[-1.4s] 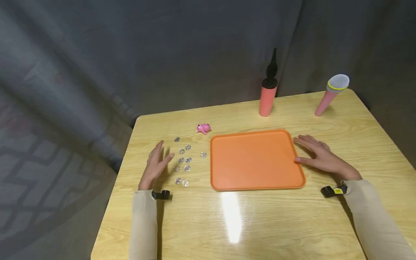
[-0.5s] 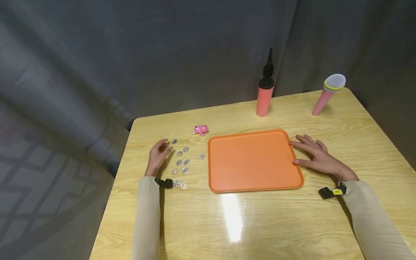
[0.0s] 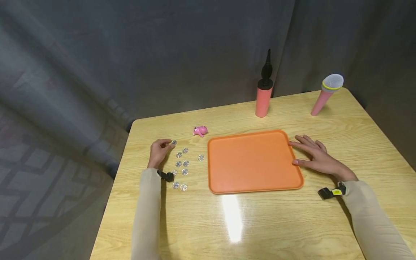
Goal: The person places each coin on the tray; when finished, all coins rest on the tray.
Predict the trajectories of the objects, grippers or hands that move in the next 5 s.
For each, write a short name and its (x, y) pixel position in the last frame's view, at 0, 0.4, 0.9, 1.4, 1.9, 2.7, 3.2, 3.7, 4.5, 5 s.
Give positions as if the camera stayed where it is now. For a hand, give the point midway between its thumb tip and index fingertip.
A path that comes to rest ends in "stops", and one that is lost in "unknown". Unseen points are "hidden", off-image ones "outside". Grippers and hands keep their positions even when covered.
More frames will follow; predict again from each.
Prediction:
silver coin: (174, 142) (174, 142) (174, 142) (173, 143) (175, 143) (194, 136) (221, 137) (248, 141) (268, 142) (271, 142)
left hand: (174, 143) (175, 142) (175, 143) (174, 143) (174, 141) (195, 135) (222, 136) (250, 139) (273, 140) (276, 141)

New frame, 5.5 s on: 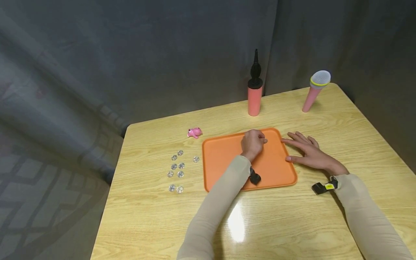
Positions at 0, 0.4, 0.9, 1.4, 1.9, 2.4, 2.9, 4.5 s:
left hand: (271, 139) (267, 135) (248, 129) (210, 139) (172, 163) (169, 186) (172, 190) (166, 188)

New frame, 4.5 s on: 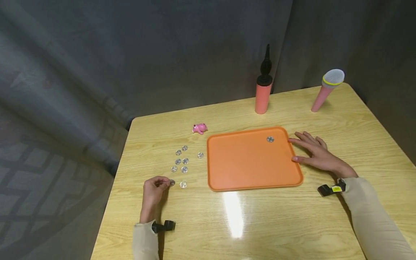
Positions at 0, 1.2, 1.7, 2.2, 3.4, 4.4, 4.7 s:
silver coin: (172, 182) (198, 161) (215, 151) (234, 144) (256, 141) (259, 140) (260, 141)
left hand: (170, 184) (197, 160) (217, 151) (235, 143) (258, 139) (265, 140) (263, 138)

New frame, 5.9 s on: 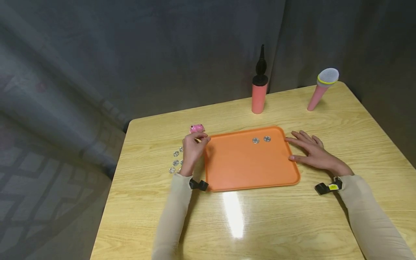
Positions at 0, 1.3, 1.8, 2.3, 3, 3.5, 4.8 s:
silver coin: (181, 186) (181, 186) (181, 186) (181, 185) (181, 186) (180, 185) (193, 159)
left hand: (210, 137) (174, 179) (180, 184) (183, 187) (183, 187) (180, 185) (192, 159)

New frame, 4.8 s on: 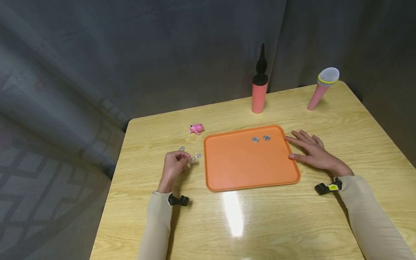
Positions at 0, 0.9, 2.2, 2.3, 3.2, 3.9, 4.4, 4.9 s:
silver coin: (192, 159) (222, 144) (245, 141) stops
left hand: (192, 159) (222, 143) (248, 140) (248, 140) (241, 135) (209, 138) (178, 150) (167, 165)

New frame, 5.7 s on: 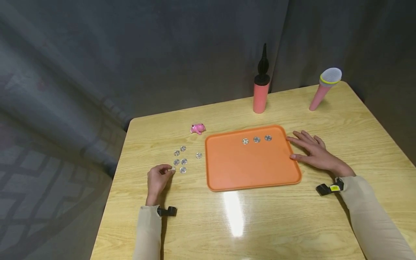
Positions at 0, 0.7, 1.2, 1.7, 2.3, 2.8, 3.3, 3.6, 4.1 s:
silver coin: (173, 169) (172, 170) (171, 170) (171, 170) (173, 162) (186, 151) (204, 142) (216, 140) (232, 141)
left hand: (174, 170) (173, 170) (172, 171) (170, 171) (172, 162) (185, 151) (205, 142) (217, 139) (232, 140)

